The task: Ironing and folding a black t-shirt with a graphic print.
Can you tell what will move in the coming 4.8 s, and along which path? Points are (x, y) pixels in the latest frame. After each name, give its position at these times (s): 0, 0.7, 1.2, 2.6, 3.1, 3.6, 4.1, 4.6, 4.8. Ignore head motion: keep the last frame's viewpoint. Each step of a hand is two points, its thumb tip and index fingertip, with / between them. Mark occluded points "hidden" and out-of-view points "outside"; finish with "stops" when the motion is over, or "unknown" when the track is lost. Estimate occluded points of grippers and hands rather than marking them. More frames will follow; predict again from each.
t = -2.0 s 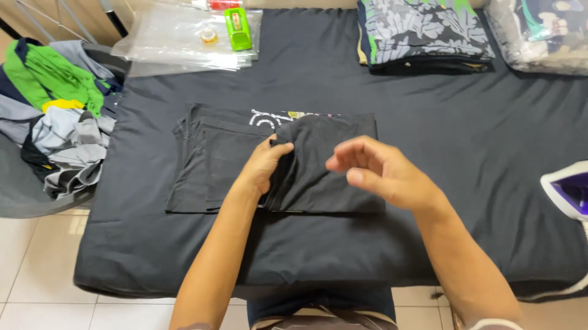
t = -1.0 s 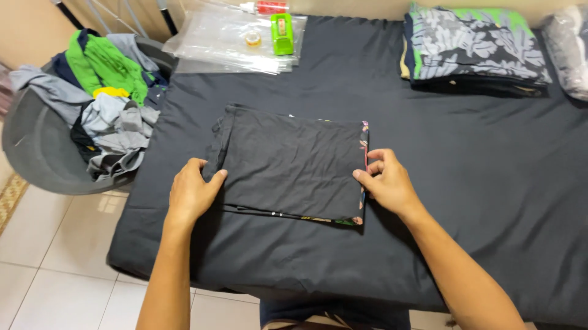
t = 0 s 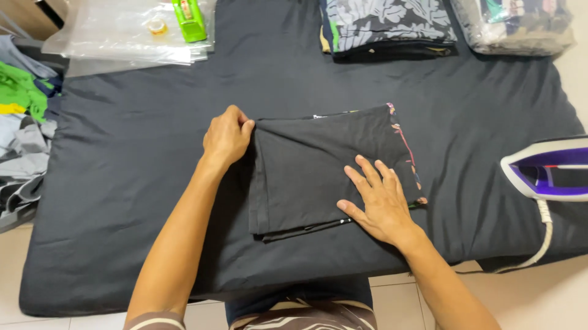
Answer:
black t-shirt with cartoon print: (331, 171) (332, 170) (304, 173) stops
purple and white iron: (551, 171) (551, 171) (571, 173) (115, 203) (115, 190) (133, 155) (194, 231) (321, 126) (337, 162)
left hand: (251, 121)/(243, 123) (287, 175)/(263, 130) (236, 153)/(220, 133) (238, 134)/(234, 139) (226, 121)/(223, 122) (225, 118)/(224, 121) (245, 132)/(235, 135) (249, 137)/(237, 140) (249, 137)/(237, 141)
right hand: (342, 201)/(352, 166) (372, 135)/(391, 107) (573, 192)/outside (259, 186)/(260, 159) (247, 179)/(251, 150) (245, 133)/(253, 111) (292, 236)/(291, 202) (380, 107)/(380, 95) (397, 154)/(397, 136)

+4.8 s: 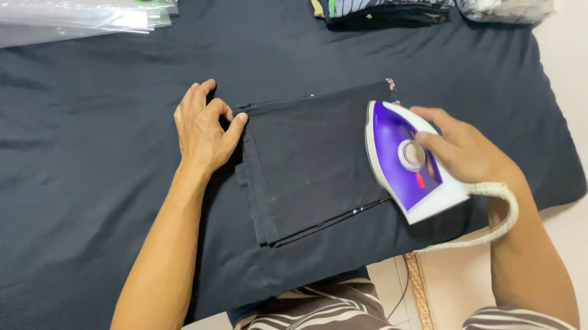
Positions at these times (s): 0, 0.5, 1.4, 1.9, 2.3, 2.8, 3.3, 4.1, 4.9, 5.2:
purple and white iron: (413, 160) (392, 105) (354, 108) (367, 191) (328, 141) (320, 170) (336, 244) (316, 244) (313, 251) (277, 175)
left hand: (242, 118)/(227, 123) (240, 120)/(226, 124) (239, 119)/(225, 123) (239, 119)/(225, 125) (239, 118)/(225, 123) (235, 116)/(222, 122) (232, 114)/(222, 121) (225, 114)/(223, 117) (224, 114)/(220, 114) (213, 104)/(210, 97)
right hand: (417, 136)/(411, 115) (398, 80)/(392, 65) (354, 79)/(351, 60) (371, 180)/(363, 151) (325, 117)/(320, 92) (317, 152)/(308, 122) (332, 233)/(318, 191) (314, 233)/(303, 189) (311, 235)/(302, 194) (268, 152)/(264, 120)

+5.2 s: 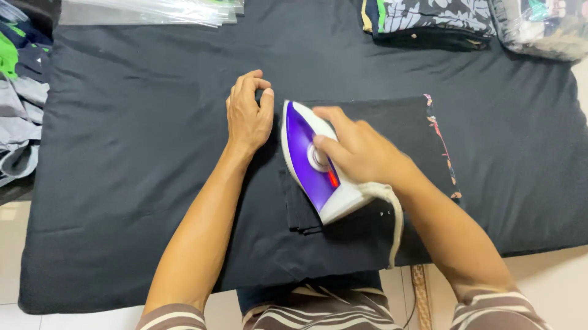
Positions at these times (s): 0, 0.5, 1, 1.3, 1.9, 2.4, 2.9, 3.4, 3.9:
purple and white iron: (322, 162) (348, 261) (443, 128) (444, 141) (458, 146) (445, 144) (444, 190) (403, 145) (439, 241)
left hand: (268, 92)/(266, 86) (275, 91)/(273, 89) (291, 106)/(282, 100) stops
right hand: (319, 139)/(317, 110) (346, 241)/(335, 202) (453, 103)/(446, 91) (448, 110)/(443, 94) (460, 123)/(452, 104) (440, 126)/(426, 106) (436, 181)/(427, 150) (394, 126)/(384, 102) (415, 229)/(401, 193)

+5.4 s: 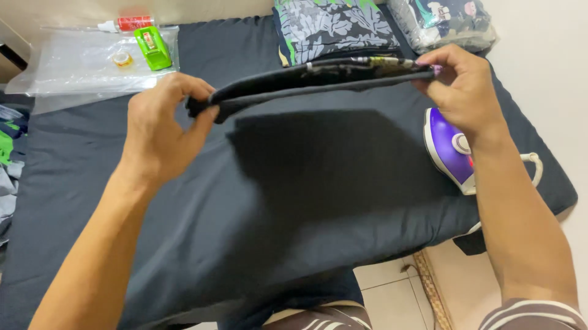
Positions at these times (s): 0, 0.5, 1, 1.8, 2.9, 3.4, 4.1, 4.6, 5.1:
black t-shirt with cartoon print: (317, 81) (311, 191) stops
purple and white iron: (455, 149) (455, 149) (401, 139) (222, 194) (244, 228) (233, 221) (253, 162) (226, 157) (405, 149)
left hand: (215, 111)/(202, 102) (231, 226)/(223, 214) (216, 171)/(206, 157) (186, 162)/(181, 158) (232, 217)/(223, 216) (225, 211)/(222, 207) (237, 202)/(224, 170) (202, 176)/(180, 151) (192, 167)/(174, 149)
right hand: (418, 87)/(416, 73) (480, 163)/(499, 150) (413, 134)/(437, 128) (244, 180)/(249, 156) (270, 221)/(275, 194) (261, 217)/(264, 190) (267, 141)/(271, 125) (229, 131)/(229, 118) (407, 151)/(415, 125)

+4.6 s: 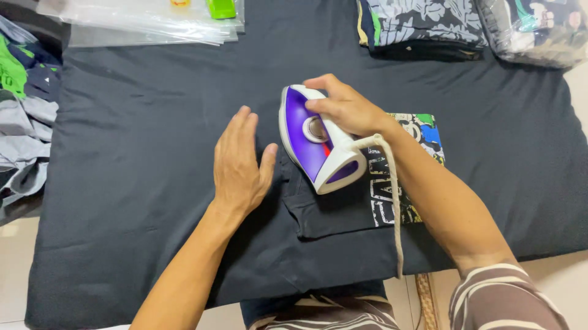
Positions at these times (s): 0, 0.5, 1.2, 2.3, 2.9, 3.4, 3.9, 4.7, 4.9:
purple and white iron: (319, 138) (508, 165) outside stops
stack of folded clothes with leaf-print top: (421, 26) (421, 26) (421, 26) (429, 36) (460, 113) (398, 161) (399, 175) (399, 168) (433, 103)
left hand: (274, 150)/(256, 117) (260, 137)/(243, 113) (327, 31)/(310, 35) (402, 0)/(378, 13) (406, 87)/(385, 89) (342, 142)/(325, 145) (334, 163)/(302, 154) (347, 152)/(314, 148) (379, 85)/(347, 80)
right hand: (311, 104)/(306, 88) (498, 164)/(505, 137) (528, 89)/(539, 83) (476, 43)/(466, 39) (525, 130)/(511, 111) (454, 166)/(447, 161) (463, 176)/(454, 173) (445, 160)/(436, 152) (478, 104)/(468, 97)

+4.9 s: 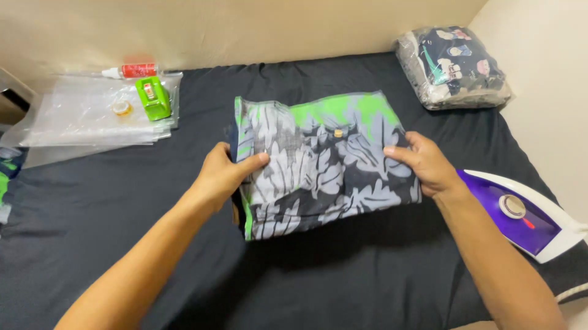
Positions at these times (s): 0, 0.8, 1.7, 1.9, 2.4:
purple and white iron: (514, 213) (514, 213) (576, 163) (586, 163) outside
stack of folded clothes with leaf-print top: (323, 163) (350, 52) stops
left hand: (263, 157)/(244, 154) (250, 92)/(240, 95) (222, 189)/(209, 176) stops
right hand: (386, 149)/(383, 141) (422, 74)/(436, 62) (584, 134)/(572, 150) outside/(580, 148) (541, 171)/(581, 172)

